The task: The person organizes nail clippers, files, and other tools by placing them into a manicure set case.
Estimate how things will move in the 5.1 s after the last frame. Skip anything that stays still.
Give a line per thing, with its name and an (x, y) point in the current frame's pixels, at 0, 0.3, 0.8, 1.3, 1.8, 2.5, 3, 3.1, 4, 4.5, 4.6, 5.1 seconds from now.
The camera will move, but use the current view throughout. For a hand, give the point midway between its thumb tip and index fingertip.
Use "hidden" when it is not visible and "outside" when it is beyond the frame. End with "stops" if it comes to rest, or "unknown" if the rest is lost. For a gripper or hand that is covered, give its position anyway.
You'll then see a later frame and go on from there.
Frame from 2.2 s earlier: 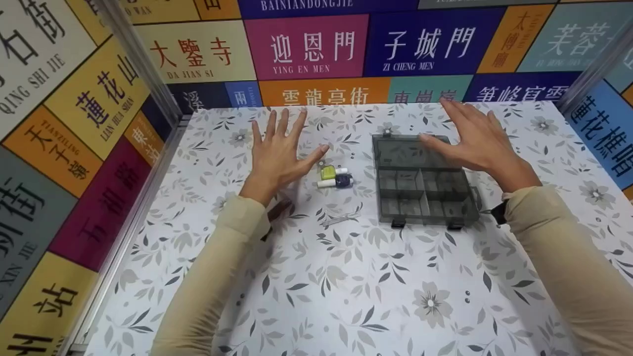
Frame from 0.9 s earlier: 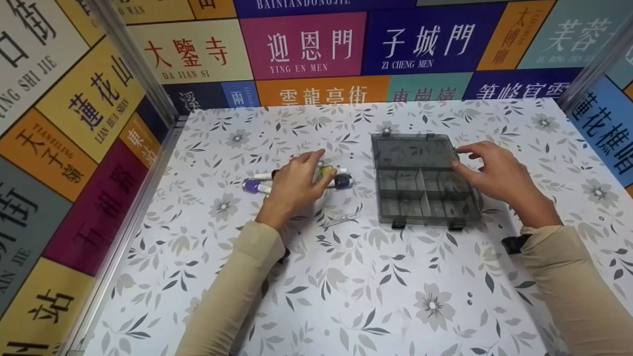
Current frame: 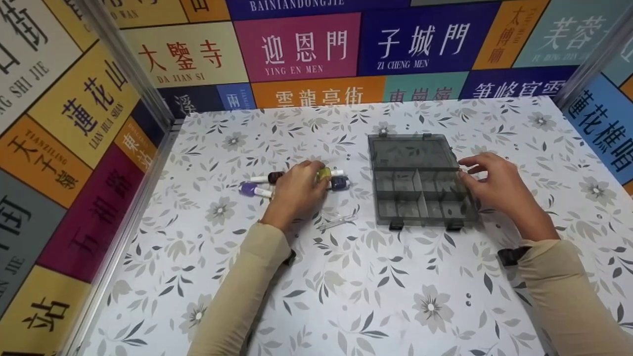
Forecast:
yellow-green nail polish bottle: (328, 173) (329, 173) (330, 173) (331, 171) (333, 170) (342, 163) (367, 165) (371, 166) (389, 169) (392, 170) (392, 172) (397, 185)
left hand: (332, 169) (333, 168) (334, 168) (336, 166) (339, 165) (349, 159) (373, 160) (378, 161) (396, 165) (398, 165) (398, 165) (383, 160)

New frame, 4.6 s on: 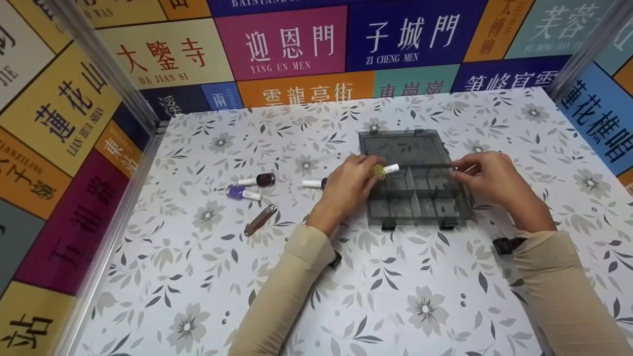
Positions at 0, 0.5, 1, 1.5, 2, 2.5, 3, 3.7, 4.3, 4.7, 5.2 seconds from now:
yellow-green nail polish bottle: (383, 171) (387, 184) stops
navy blue nail polish bottle: (320, 184) (320, 184) (320, 184) (320, 184) (325, 184) (325, 183) (335, 175) (355, 177) (362, 178) (372, 177) (380, 178)
left hand: (389, 163) (374, 159) (353, 161) (340, 176) (338, 182) (339, 182) (351, 172) (368, 174) (376, 174) (385, 173) (392, 175)

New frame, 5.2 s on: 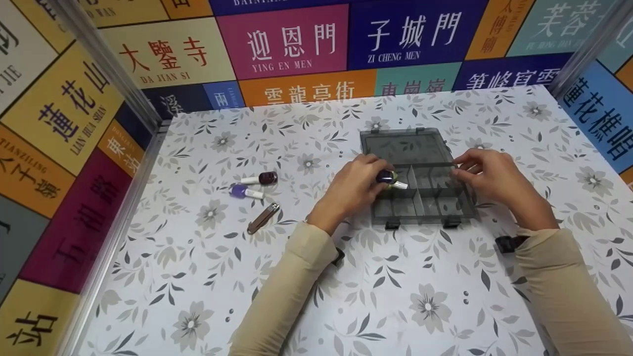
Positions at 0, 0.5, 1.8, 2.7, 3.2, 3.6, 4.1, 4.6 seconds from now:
navy blue nail polish bottle: (383, 176) (393, 177) (398, 188) stops
left hand: (394, 173) (406, 174) (403, 173) (387, 169) (351, 168) (323, 168) (289, 171) (279, 175)

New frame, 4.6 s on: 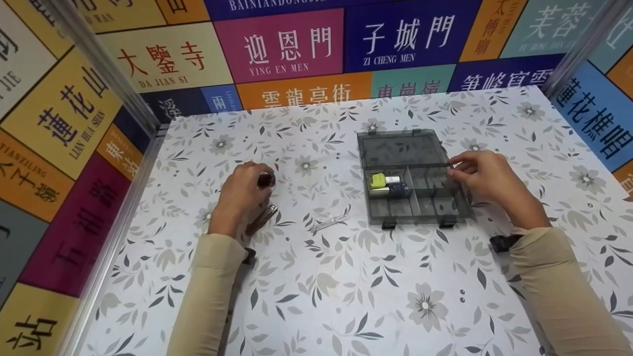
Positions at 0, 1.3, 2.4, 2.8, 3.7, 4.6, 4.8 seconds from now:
dark red nail polish bottle: (264, 180) (270, 175) (299, 174) (323, 173) (387, 172) (409, 168) (413, 167)
left hand: (277, 177) (282, 173) (311, 171) (334, 170) (396, 170) (417, 165) (420, 164)

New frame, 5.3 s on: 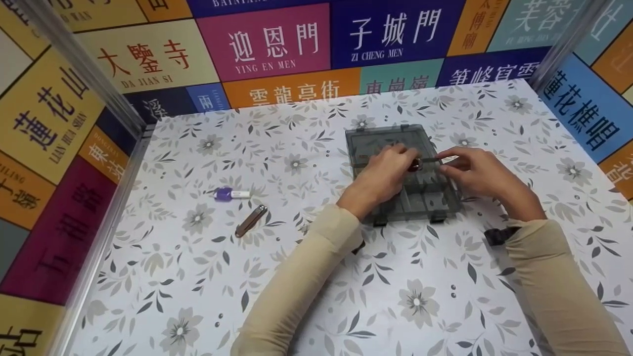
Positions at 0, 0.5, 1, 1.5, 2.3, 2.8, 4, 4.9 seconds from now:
dark red nail polish bottle: (411, 164) (420, 165) (425, 166) (424, 174) stops
left hand: (418, 161) (425, 162) (430, 162) (431, 157) (402, 156) (378, 161) (339, 170) (303, 180)

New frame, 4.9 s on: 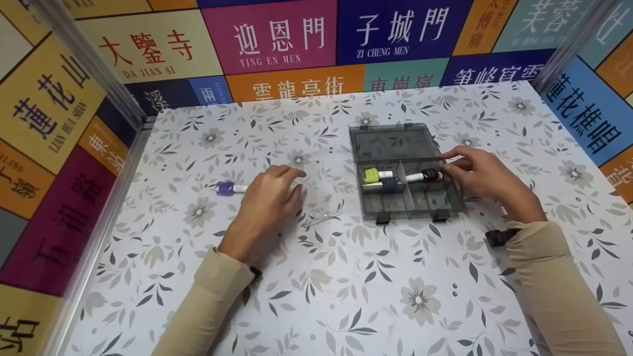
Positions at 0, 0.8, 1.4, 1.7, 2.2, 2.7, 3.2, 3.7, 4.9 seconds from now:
purple nail polish bottle: (232, 188) (232, 188) (232, 188) (238, 188) (237, 188) (237, 186) (241, 182) (255, 178) (291, 171)
left hand: (307, 176) (260, 170) (253, 180) (251, 183) (246, 183) (245, 183) (251, 178) (266, 175) (301, 168)

